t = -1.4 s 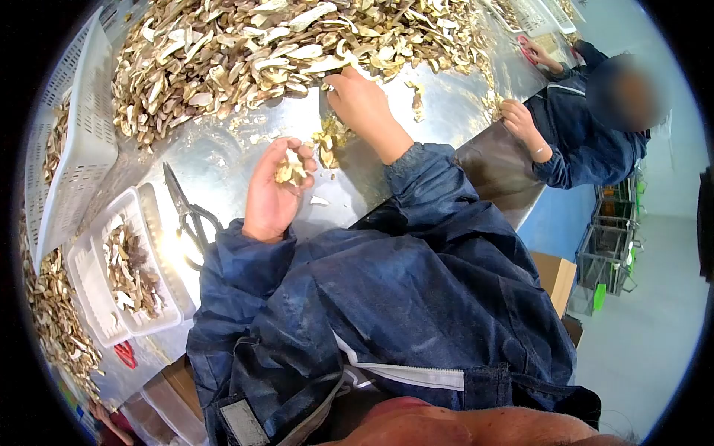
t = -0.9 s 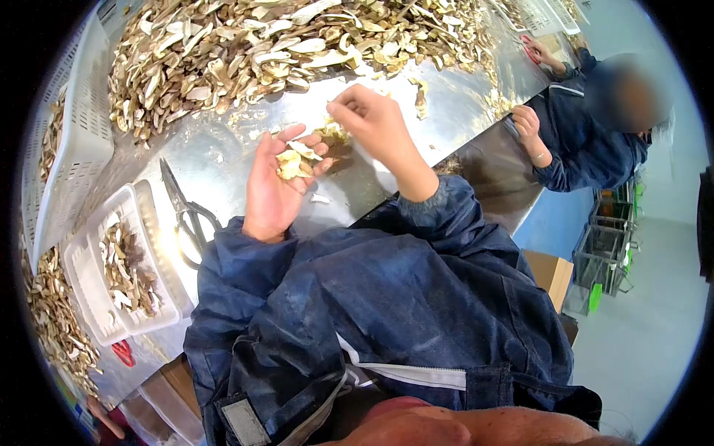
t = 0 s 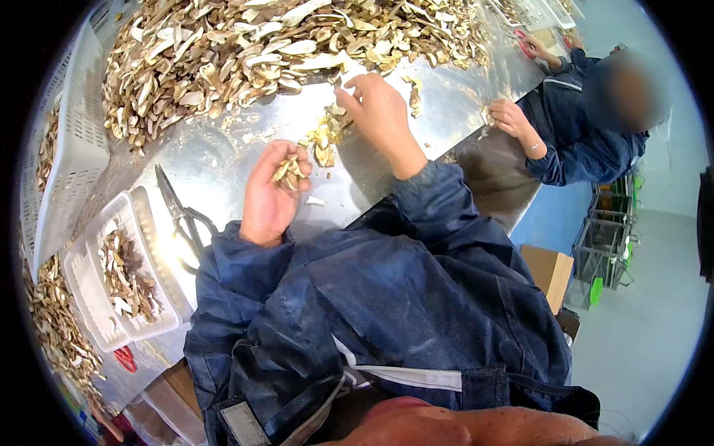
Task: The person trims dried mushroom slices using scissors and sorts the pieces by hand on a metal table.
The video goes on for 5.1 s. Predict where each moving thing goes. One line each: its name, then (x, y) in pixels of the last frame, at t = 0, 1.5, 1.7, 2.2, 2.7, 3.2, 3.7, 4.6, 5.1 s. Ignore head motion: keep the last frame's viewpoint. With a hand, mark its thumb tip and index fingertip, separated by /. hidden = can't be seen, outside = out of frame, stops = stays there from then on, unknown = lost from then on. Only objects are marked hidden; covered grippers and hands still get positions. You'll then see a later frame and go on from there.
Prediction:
black metal scissors: (178, 214) (178, 214) (178, 214) (178, 214) (178, 214) (178, 214) (176, 211) (190, 204) (259, 222)
large long dried mushroom slice: (317, 62) (317, 62) (317, 62) (316, 78) (292, 116) (232, 206) (163, 313) (195, 289) (201, 271)
handful of yellowish mushroom bits: (290, 171) (287, 171) (286, 174) (286, 175) (275, 174) hidden hidden hidden hidden
left hand: (277, 147)/(289, 148) (265, 146)/(288, 144) (267, 145)/(284, 150) (267, 146)/(285, 149) (262, 142)/(272, 129) (209, 203)/(219, 203) (142, 322)/(146, 309) (180, 290)/(181, 282) (185, 269)/(187, 260)
right hand: (337, 93)/(352, 92) (342, 109)/(348, 102) (338, 113)/(345, 105) (327, 88)/(330, 74) (307, 133)/(305, 134) (281, 189)/(278, 184) (195, 288)/(180, 280) (210, 222)/(189, 202) (258, 275)/(246, 229)

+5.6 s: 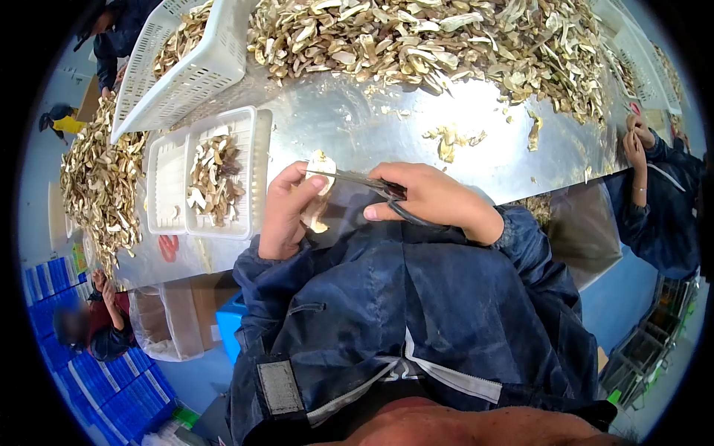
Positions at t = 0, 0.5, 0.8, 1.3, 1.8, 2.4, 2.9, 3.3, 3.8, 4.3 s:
black metal scissors: (376, 185) (382, 188) (393, 164) (452, 147) (491, 156) (474, 180) (457, 160) (442, 151) (442, 151) (436, 147)
large long dried mushroom slice: (319, 192) (322, 196) (314, 197) (228, 185) stops
small white mushroom tip: (320, 158) (330, 159) (416, 143) stops
left hand: (319, 179)/(322, 173) (327, 175)/(328, 173) (313, 175)/(314, 177) (158, 168)/(162, 153) (375, 179)/(380, 162) (352, 134)/(351, 129) (400, 114)/(404, 111) (384, 110)/(393, 109) (401, 119)/(405, 120) (395, 120)/(395, 119)
right hand: (371, 215)/(373, 186) (376, 209)/(384, 191) (386, 182)/(400, 177) (445, 154)/(441, 151) (467, 154)/(462, 152) (443, 192)/(452, 169) (449, 175)/(458, 161) (442, 87)/(447, 82) (416, 129)/(419, 111) (449, 183)/(453, 148)

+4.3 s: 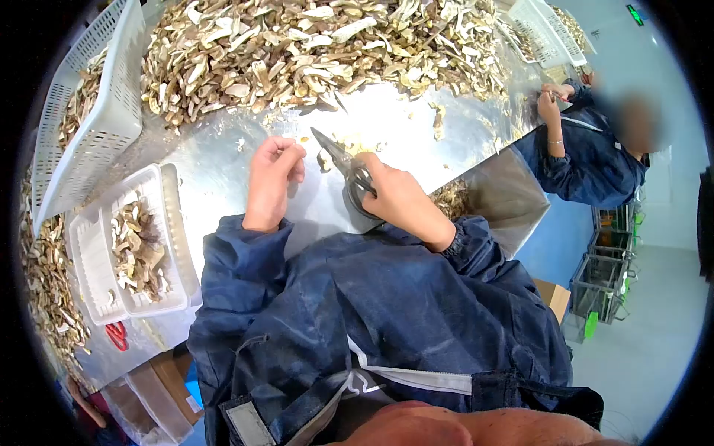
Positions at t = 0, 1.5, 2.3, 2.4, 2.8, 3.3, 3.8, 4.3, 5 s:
black metal scissors: (348, 167) (355, 171) (355, 171) (355, 171) (355, 171) (349, 169) (363, 178) (355, 189) (349, 169)
bunch of small white mushroom pieces: hidden hidden (288, 169) (289, 169) (299, 176) (286, 164) (295, 155) (303, 146) (264, 157)
left hand: (300, 147)/(299, 146) (296, 149)/(303, 143) (283, 140)/(303, 139) (284, 140)/(303, 139) (305, 144)/(309, 146) (289, 143)/(290, 145) (294, 142)/(294, 141) (308, 145)/(305, 151) (244, 133)/(263, 125)
right hand: (366, 195)/(362, 160) (350, 116)/(361, 116) (336, 118)/(344, 116) (338, 124)/(343, 124) (316, 148)/(321, 156) (371, 190)/(363, 162) (352, 199)/(353, 173) (343, 197)/(349, 183) (365, 186)/(371, 165)

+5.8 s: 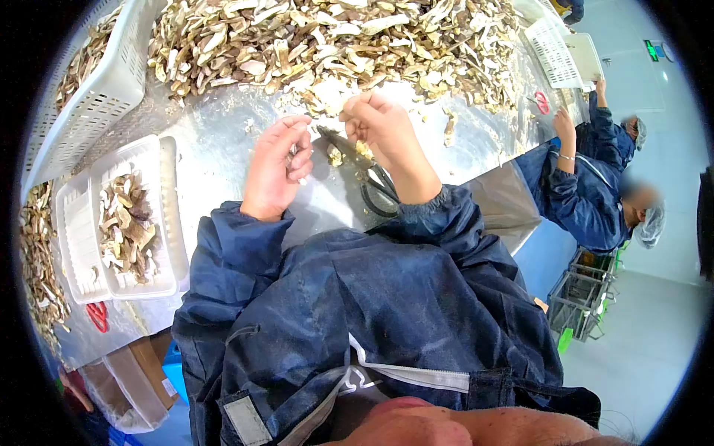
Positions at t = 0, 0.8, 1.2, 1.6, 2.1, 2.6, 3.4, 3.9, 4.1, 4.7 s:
black metal scissors: (365, 165) (365, 165) (365, 165) (365, 165) (363, 163) (351, 170) (369, 179) (386, 167) (387, 173) (382, 182)
bunch of small white mushroom pieces: (296, 158) (284, 145) (296, 151) (297, 158) (281, 150) (292, 155) (277, 161) hidden hidden hidden
pale yellow-edged mushroom slice: hidden hidden (330, 109) (324, 131) (297, 122) (296, 132) (283, 144) hidden hidden hidden
small narrow mushroom slice: hidden hidden hidden hidden hidden hidden hidden hidden (313, 118) (295, 123)
left hand: (299, 127)/(307, 121) (275, 120)/(292, 119) (290, 122)/(305, 124) (302, 127)/(307, 129) (274, 123)/(285, 119) (289, 124)/(294, 121) (272, 144)/(277, 139) (224, 135)/(209, 112) (319, 130)/(309, 105) (294, 139)/(287, 126)
right hand: (349, 105)/(346, 108) (346, 95)/(356, 91) (344, 115)/(347, 117) (350, 137)/(354, 122) (383, 191)/(379, 154) (345, 194)/(349, 162) (365, 192)/(367, 183) (381, 178)/(373, 170) (384, 181)/(375, 172) (376, 197)/(371, 180)

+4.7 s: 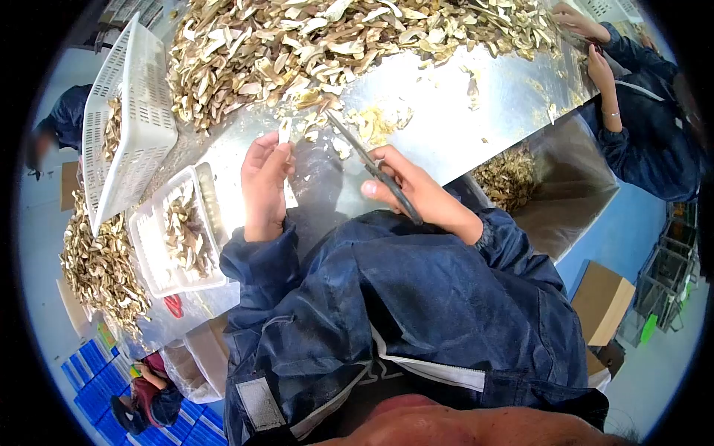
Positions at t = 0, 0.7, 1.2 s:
black metal scissors: (374, 169) (368, 192) (399, 145)
small narrow mushroom slice: (284, 130) (308, 152) hidden
left hand: (285, 146)/(280, 135) (319, 158)/(304, 155) (306, 98)/(300, 97)
right hand: (362, 187)/(368, 168) (357, 202)/(370, 188) (390, 147)/(390, 149)

